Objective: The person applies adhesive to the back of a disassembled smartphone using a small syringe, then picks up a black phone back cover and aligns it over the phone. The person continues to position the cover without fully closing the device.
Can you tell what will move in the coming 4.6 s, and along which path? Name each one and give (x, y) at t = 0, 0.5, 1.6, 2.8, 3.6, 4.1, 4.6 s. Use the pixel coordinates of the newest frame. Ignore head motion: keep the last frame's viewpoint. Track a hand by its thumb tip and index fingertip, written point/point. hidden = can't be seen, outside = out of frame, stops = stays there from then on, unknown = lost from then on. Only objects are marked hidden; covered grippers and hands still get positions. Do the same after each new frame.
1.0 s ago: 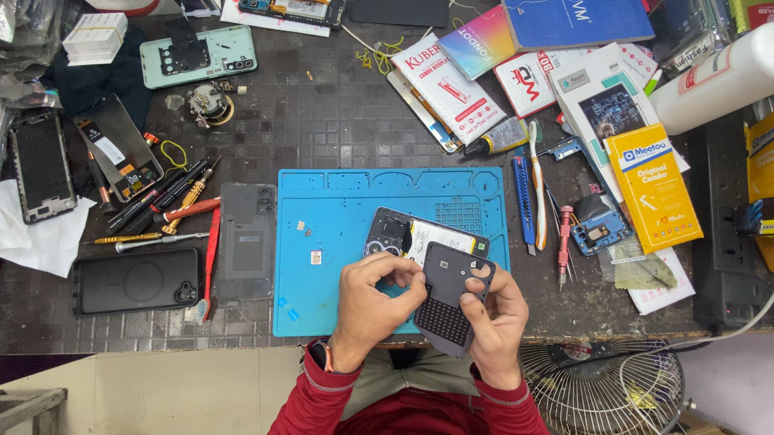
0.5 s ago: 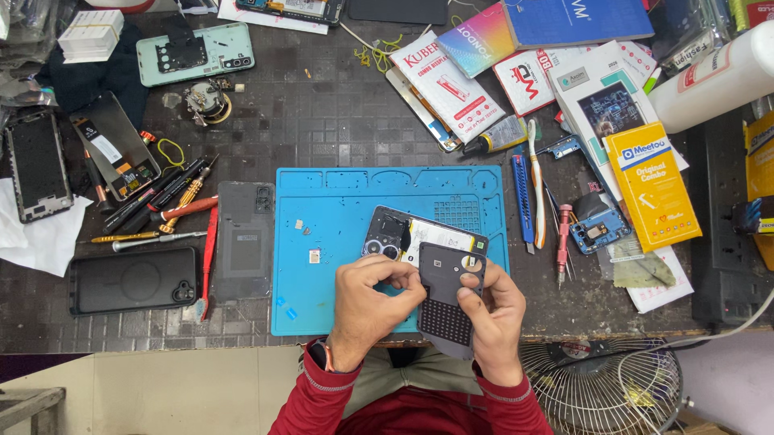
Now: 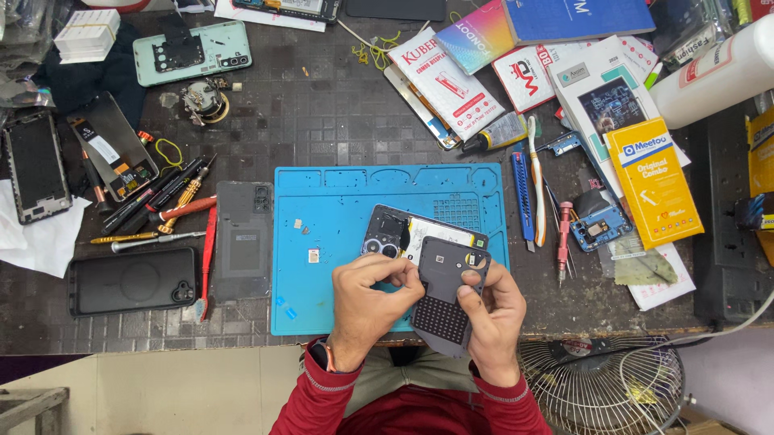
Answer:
left hand: (415, 274)/(411, 267) (398, 269)/(398, 269) (416, 273)/(410, 269) (383, 265)/(384, 275) (424, 276)/(418, 272) (422, 273)/(417, 270) (421, 270)/(414, 268)

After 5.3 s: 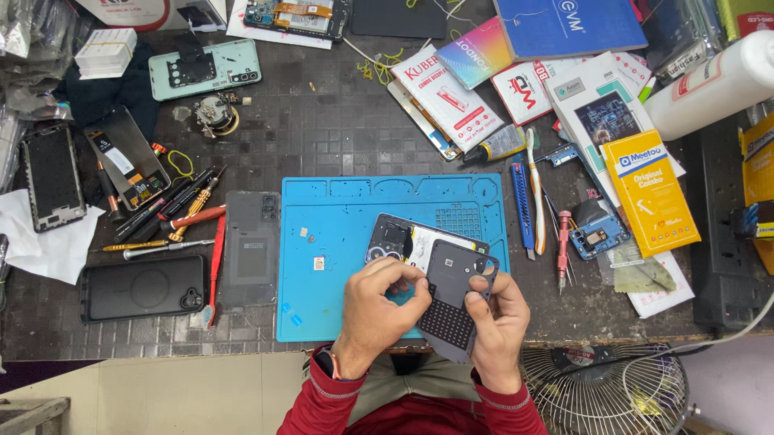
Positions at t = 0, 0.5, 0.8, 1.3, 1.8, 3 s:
dark gray phone back cover: (457, 300) (457, 302) (460, 300) (456, 302) (457, 303) (405, 249)
left hand: (425, 282)/(419, 278) (423, 282)/(417, 278) (419, 274)/(415, 273) (423, 282)/(419, 279) (419, 284)/(416, 280) (380, 256)/(381, 276)
right hand: (472, 295)/(477, 286) (469, 296)/(474, 287) (477, 293)/(480, 285) (472, 295)/(476, 285) (470, 296)/(474, 287) (516, 260)/(514, 243)

